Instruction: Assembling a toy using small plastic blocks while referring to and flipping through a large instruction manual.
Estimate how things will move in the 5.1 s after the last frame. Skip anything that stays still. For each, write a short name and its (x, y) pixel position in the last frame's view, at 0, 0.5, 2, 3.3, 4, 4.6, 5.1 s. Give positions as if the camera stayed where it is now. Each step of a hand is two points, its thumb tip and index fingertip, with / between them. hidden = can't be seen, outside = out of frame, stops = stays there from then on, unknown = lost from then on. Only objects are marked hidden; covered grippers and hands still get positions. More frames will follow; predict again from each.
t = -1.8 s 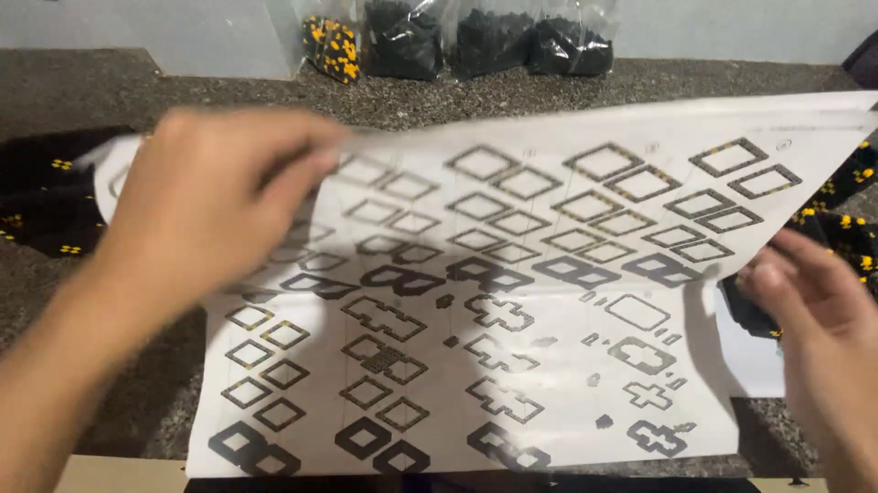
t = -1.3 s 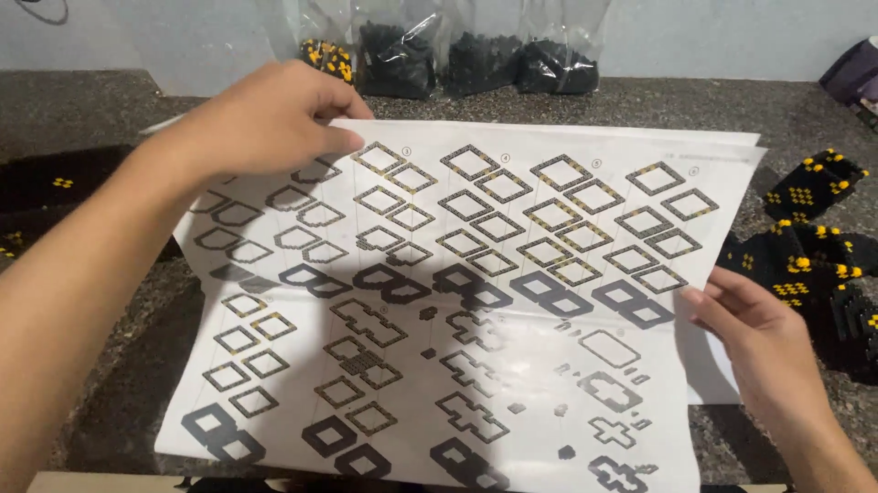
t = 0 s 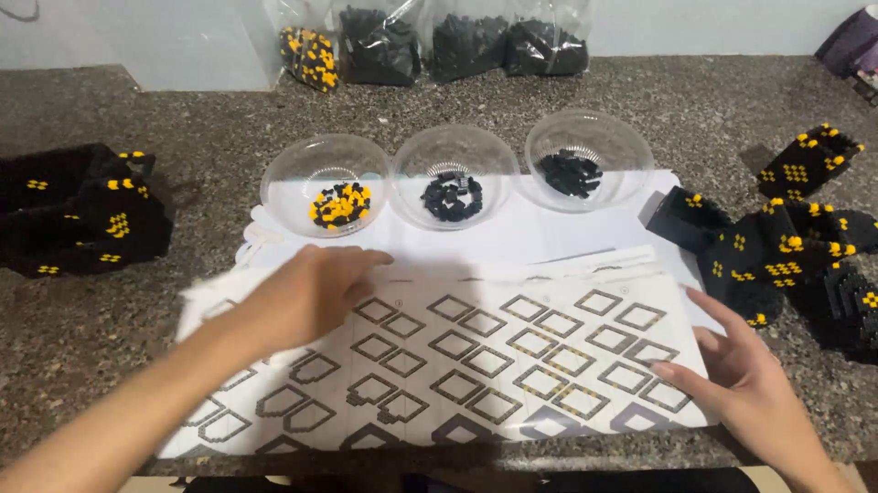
large instruction manual sheet: (446, 359) (435, 352) (445, 299) (460, 320) (455, 352) (448, 334) (444, 345)
left hand: (372, 286)/(389, 270) (370, 278)/(401, 256) (267, 365)/(213, 324) (199, 362)/(177, 332) (235, 449)/(239, 431) (388, 437)/(382, 370) (355, 428)/(370, 399)
right hand: (664, 372)/(688, 295) (594, 410)/(568, 348) (655, 343)/(675, 300) (727, 343)/(726, 281) (664, 425)/(660, 369) (575, 419)/(548, 358) (589, 417)/(564, 382)

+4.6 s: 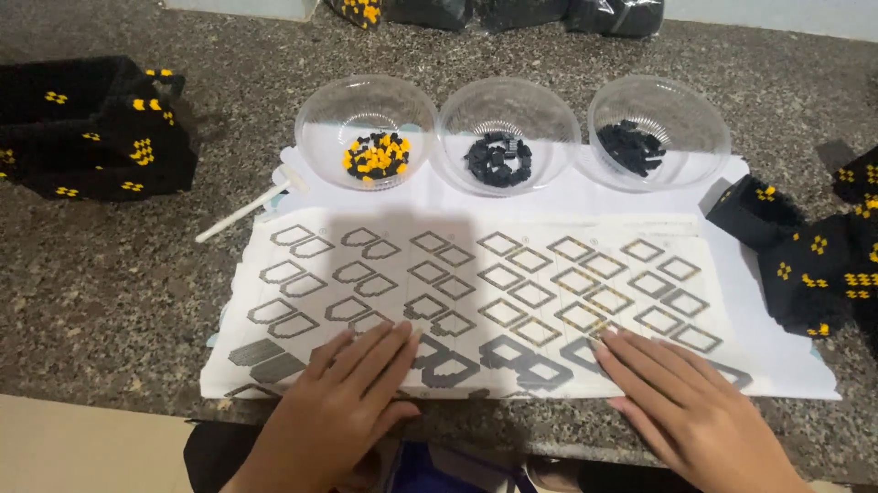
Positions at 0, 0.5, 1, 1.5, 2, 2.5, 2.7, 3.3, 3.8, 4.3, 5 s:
large instruction manual sheet: (480, 308) (478, 320) (510, 303) (512, 284) (512, 278) (513, 282) (484, 278) (513, 279) stops
tall black and yellow block tube: (837, 260) (837, 260) (837, 260) (837, 260) (837, 260) (837, 260) (837, 260) outside outside outside (581, 191)
short black block base piece: (798, 304) (798, 304) (798, 304) (798, 304) (798, 304) (798, 304) (798, 304) (798, 304) (825, 299) (869, 282) (487, 250)
left hand: (417, 409)/(418, 341) (390, 398)/(408, 370) (438, 400)/(442, 336) (409, 371)/(412, 309) (318, 326)/(296, 267) (314, 321)/(306, 281) (296, 307)/(290, 274) (742, 246)/(773, 206) (813, 342)/(858, 261) (863, 337)/outside (500, 269)/(517, 173)
right hand: (615, 414)/(596, 349) (637, 416)/(617, 377) (631, 429)/(627, 358) (555, 405)/(555, 331) (589, 385)/(581, 311) (630, 384)/(633, 320) outside outside outside outside (622, 159)/(590, 149)

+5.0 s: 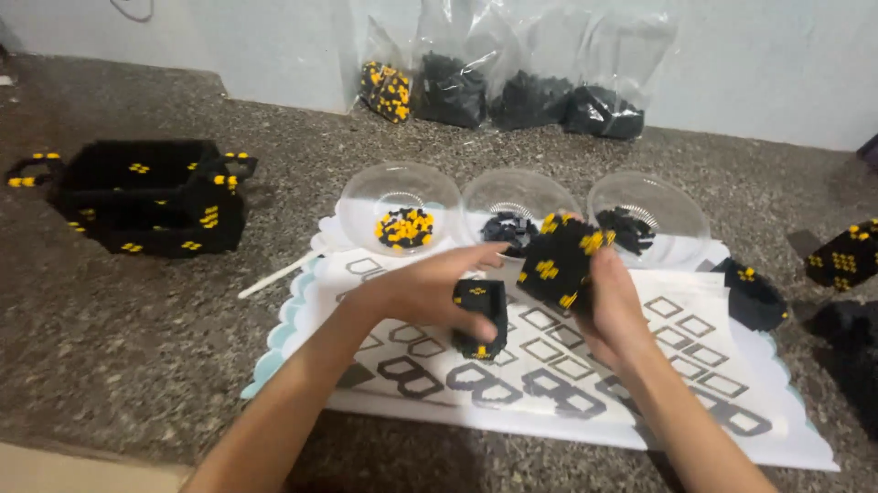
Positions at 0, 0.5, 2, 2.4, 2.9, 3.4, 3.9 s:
tall black and yellow block tube: (560, 263) (512, 293) (464, 281) (475, 282) (459, 283) (473, 298) (462, 295)
short black block base piece: (480, 318) (454, 324) (460, 339) stops
left hand: (495, 336)/(505, 249) (497, 343)/(505, 237) (458, 307)/(465, 217) (464, 305)/(458, 216) (463, 318)/(461, 249) (466, 334)/(472, 263) (461, 325)/(452, 259)
right hand: (595, 241)/(567, 230) (521, 316)/(531, 236) (470, 351)/(477, 283) (489, 325)/(505, 283) (459, 362)/(496, 260) (458, 362)/(485, 278) (460, 356)/(478, 279)

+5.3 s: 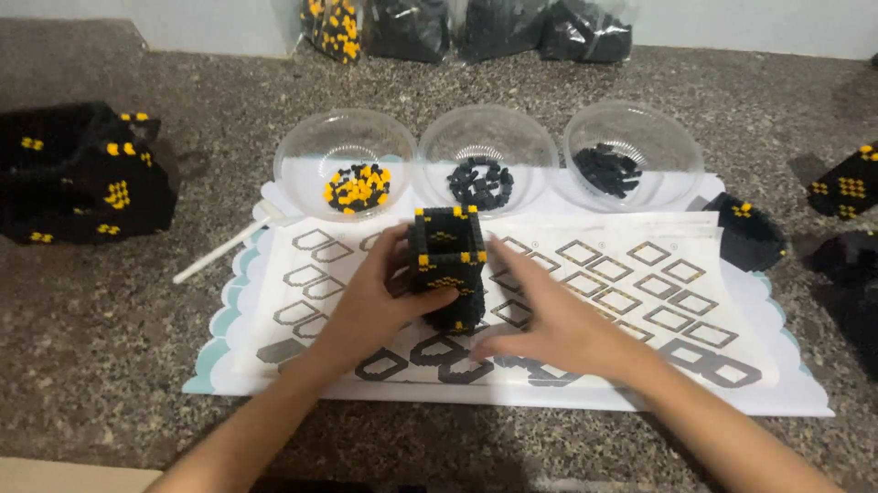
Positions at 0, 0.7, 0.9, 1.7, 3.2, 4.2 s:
large instruction manual sheet: (501, 304) (501, 304) (501, 304) (509, 301) (411, 198) (486, 348)
tall black and yellow block tube: (449, 263) (747, 261) (842, 293) outside (838, 314) (838, 314)
short black block base piece: (453, 315) (725, 304) (817, 327) (819, 353) (813, 358) (813, 358)
left hand: (451, 293)/(431, 233) (789, 312)/(714, 221) (857, 331)/(821, 261) (572, 255)/(571, 227) outside (311, 370)/(254, 331)
right hand: (472, 348)/(471, 230) (692, 317)/(718, 263) (775, 342)/(817, 283) (837, 375)/outside (756, 372)/(734, 345) (709, 365)/(738, 343)

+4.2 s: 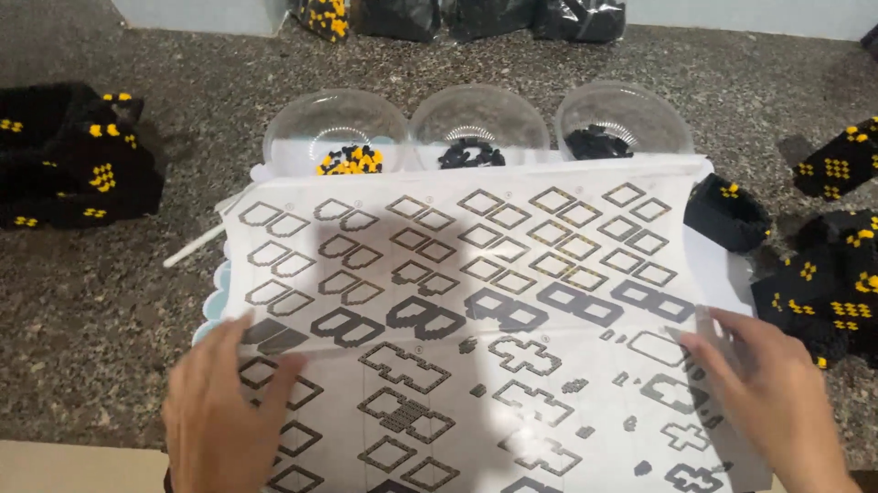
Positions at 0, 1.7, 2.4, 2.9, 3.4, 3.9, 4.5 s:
large instruction manual sheet: (473, 329) (492, 365) (441, 237) (439, 304) (441, 289) (453, 290) (475, 285)
left hand: (300, 353)/(242, 316) (185, 404)/(191, 373) (41, 232)/(15, 206) (259, 406)/(262, 352) (403, 375)/(410, 306) (403, 364)/(416, 298) (482, 353)/(474, 282)

